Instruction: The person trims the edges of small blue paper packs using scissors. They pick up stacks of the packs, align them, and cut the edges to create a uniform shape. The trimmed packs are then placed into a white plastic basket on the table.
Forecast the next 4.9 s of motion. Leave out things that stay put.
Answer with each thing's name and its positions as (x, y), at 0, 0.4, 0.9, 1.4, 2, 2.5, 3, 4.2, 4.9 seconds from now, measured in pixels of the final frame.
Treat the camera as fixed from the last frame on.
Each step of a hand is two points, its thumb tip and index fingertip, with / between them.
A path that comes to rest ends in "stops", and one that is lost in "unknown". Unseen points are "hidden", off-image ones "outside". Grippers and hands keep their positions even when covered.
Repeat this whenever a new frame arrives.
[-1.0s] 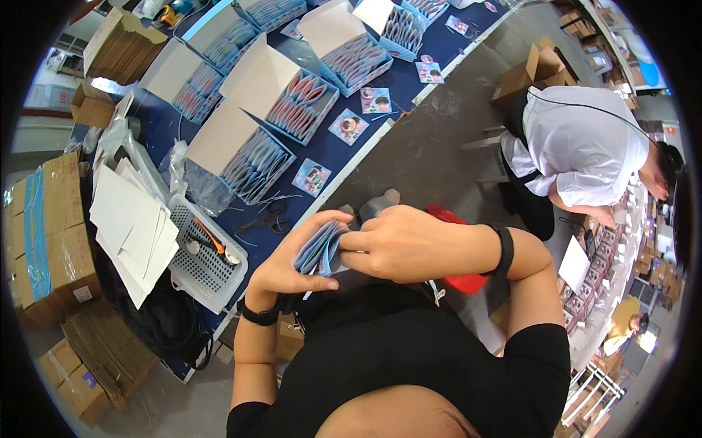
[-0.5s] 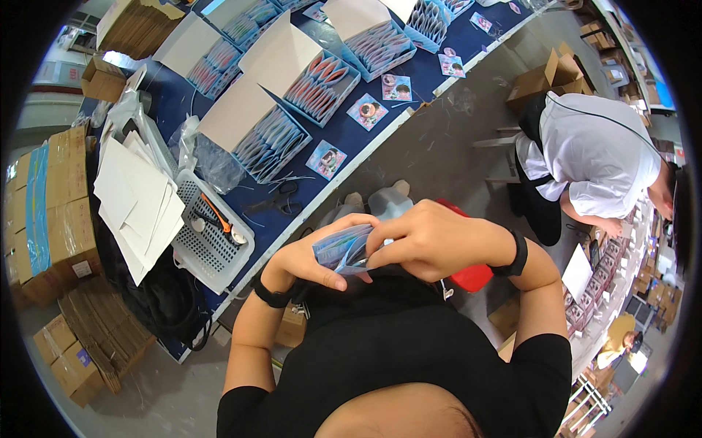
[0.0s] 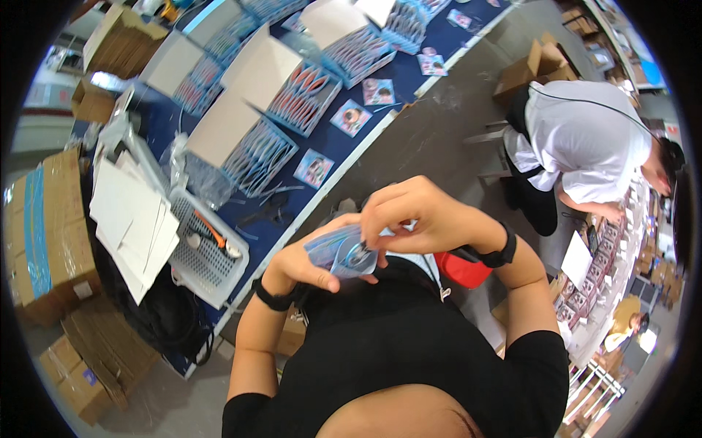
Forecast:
stack of small blue paper packs: (338, 250) (370, 226) (395, 119) (411, 38) (408, 30) (366, 25) (339, 39) (322, 37) (315, 45)
single blue paper pack: hidden hidden hidden (425, 37) (423, 29) (378, 20) (351, 30) outside outside
left hand: (336, 290)/(376, 219) (362, 264)/(402, 202) (402, 141)/(416, 114) (428, 48)/(419, 37) (431, 44)/(414, 30) (382, 28)/(375, 23) (348, 35)/(355, 30) (325, 35)/(341, 31) (314, 46)/(329, 40)
right hand: (381, 243)/(376, 242) (411, 226)/(402, 209) (430, 112)/(418, 102) (437, 26)/(425, 20) (435, 17)/(428, 11) (383, 6)/(376, 3) (356, 17)/(348, 15) outside outside

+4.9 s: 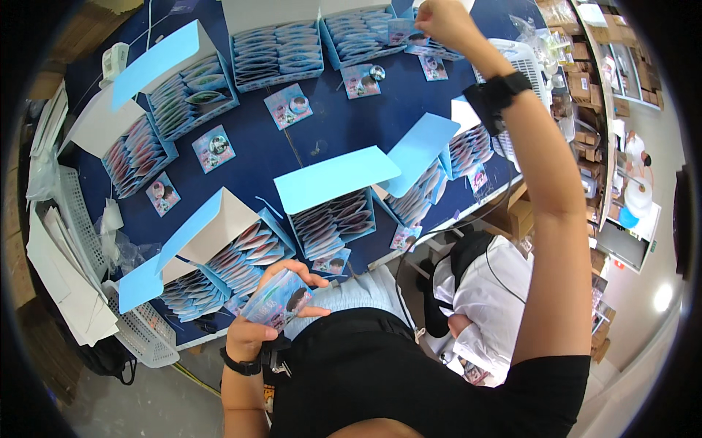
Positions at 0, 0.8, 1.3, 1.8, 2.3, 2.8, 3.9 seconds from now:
stack of small blue paper packs: (276, 302) (282, 321) (360, 329) (417, 315) (407, 314) (416, 318) (458, 342)
left hand: (275, 337)/(299, 263) (297, 363)/(287, 272) (373, 319)/(374, 251) (433, 318)/(435, 263) (434, 320)/(438, 268) (437, 319)/(439, 267) (441, 360)/(456, 305)
right hand: (419, 25)/(421, 24) (398, 38)/(386, 17) (394, 351)/(395, 334) (427, 340)/(427, 332) (419, 321)/(415, 313) (435, 327)/(430, 321) (485, 342)/(492, 337)

